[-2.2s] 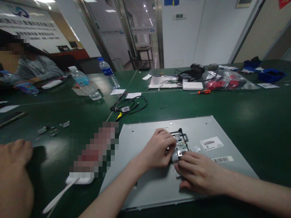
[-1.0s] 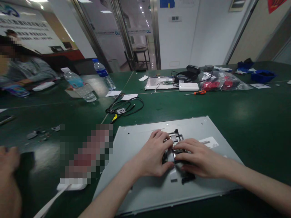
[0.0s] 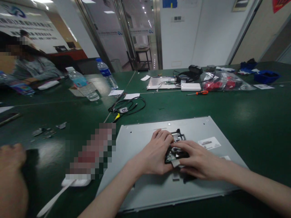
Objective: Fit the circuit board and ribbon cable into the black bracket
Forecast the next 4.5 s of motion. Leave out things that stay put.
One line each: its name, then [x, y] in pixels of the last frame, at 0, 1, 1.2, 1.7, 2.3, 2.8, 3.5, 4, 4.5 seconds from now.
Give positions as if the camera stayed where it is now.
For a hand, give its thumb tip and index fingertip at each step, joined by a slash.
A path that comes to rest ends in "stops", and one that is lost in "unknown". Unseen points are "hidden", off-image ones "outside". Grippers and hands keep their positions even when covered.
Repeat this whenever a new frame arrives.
green circuit board: [174, 153] [173, 152] [172, 152] [172, 152] [173, 148] [173, 148] [174, 148] [176, 147] [177, 148]
left hand: [177, 166]/[176, 148] [178, 174]/[180, 144] [178, 174]/[180, 144] [177, 167]/[172, 152] [171, 151]/[175, 146] [171, 148]/[173, 149] [170, 153]/[173, 151] [171, 153]/[173, 150] [172, 152]/[173, 150]
right hand: [183, 171]/[177, 167] [181, 167]/[170, 150] [182, 165]/[172, 152] [182, 170]/[175, 168] [182, 169]/[176, 167] [181, 170]/[175, 166] [180, 172]/[174, 168] [178, 185]/[173, 173] [178, 190]/[176, 180]

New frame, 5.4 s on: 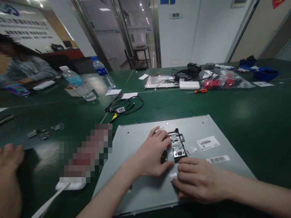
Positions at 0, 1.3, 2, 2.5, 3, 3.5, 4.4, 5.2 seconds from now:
left hand: [171, 164]/[172, 151] [171, 156]/[170, 152] [171, 152]/[170, 151] [172, 151]/[171, 151] [172, 151]/[171, 151] [172, 151]/[171, 151] [168, 151]/[169, 148] [170, 153]/[170, 150]
right hand: [178, 195]/[176, 186] [178, 182]/[176, 170] [178, 180]/[178, 170] [180, 180]/[176, 171] [181, 168]/[173, 165] [179, 169]/[174, 168] [177, 168]/[174, 167] [176, 173]/[176, 169]

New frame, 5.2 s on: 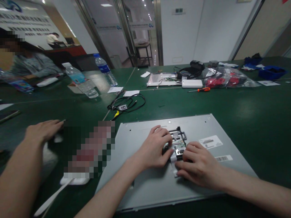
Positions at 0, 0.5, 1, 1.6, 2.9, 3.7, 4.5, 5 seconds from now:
left hand: [172, 152]/[172, 148] [171, 152]/[172, 148] [167, 151]/[172, 148] [170, 152]/[171, 148] [171, 152]/[172, 150] [168, 152]/[172, 150] [170, 146]/[171, 144] [170, 148]/[169, 147]
right hand: [177, 171]/[178, 167] [178, 170]/[175, 165] [176, 173]/[173, 166] stops

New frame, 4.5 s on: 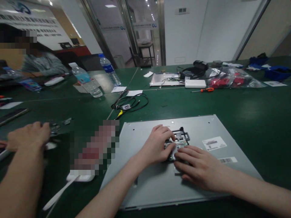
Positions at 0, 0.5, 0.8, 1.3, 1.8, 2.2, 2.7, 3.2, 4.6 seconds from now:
left hand: [173, 145]/[175, 144] [173, 147]/[173, 147] [173, 146]/[173, 146] [173, 147]/[175, 146] [173, 152]/[175, 150] stops
right hand: [181, 176]/[175, 166] [181, 176]/[175, 166] [181, 176]/[175, 167] [182, 177]/[176, 167] [182, 176]/[175, 166] [182, 177]/[175, 169] [181, 178]/[176, 172] [182, 180]/[176, 172] [182, 176]/[176, 167]

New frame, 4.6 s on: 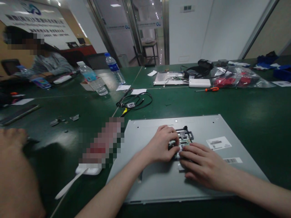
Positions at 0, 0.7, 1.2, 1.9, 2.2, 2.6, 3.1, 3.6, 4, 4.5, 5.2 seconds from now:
left hand: [177, 149]/[179, 147] [177, 149]/[178, 146] [178, 154]/[179, 148] [179, 156]/[179, 148] [180, 160]/[179, 148] [180, 160]/[179, 148] [180, 160]/[179, 149] [180, 161]/[179, 148] [180, 160]/[180, 148] [179, 156]/[180, 147] [180, 158]/[179, 148]
right hand: [185, 173]/[180, 164] [199, 144]/[195, 143] [203, 149]/[199, 147] [196, 145]/[196, 146] [196, 145]/[196, 146] [196, 142]/[197, 143] [196, 144]/[195, 145] [195, 146]/[195, 147] [195, 146]/[196, 146] [189, 173]/[184, 167] [187, 177]/[180, 164]

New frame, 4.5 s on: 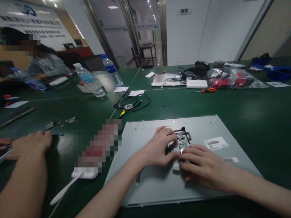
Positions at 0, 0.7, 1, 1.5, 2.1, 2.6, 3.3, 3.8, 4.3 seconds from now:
left hand: [177, 157]/[177, 149] [178, 159]/[177, 150] [175, 152]/[176, 149] [176, 150]/[177, 147] [176, 148]/[176, 146] stops
right hand: [187, 174]/[181, 168] [185, 178]/[177, 166] [185, 180]/[178, 168] [183, 185]/[178, 169] [183, 186]/[178, 172] [183, 185]/[179, 173] [184, 184]/[177, 173] [184, 184]/[177, 173] [182, 180]/[177, 164]

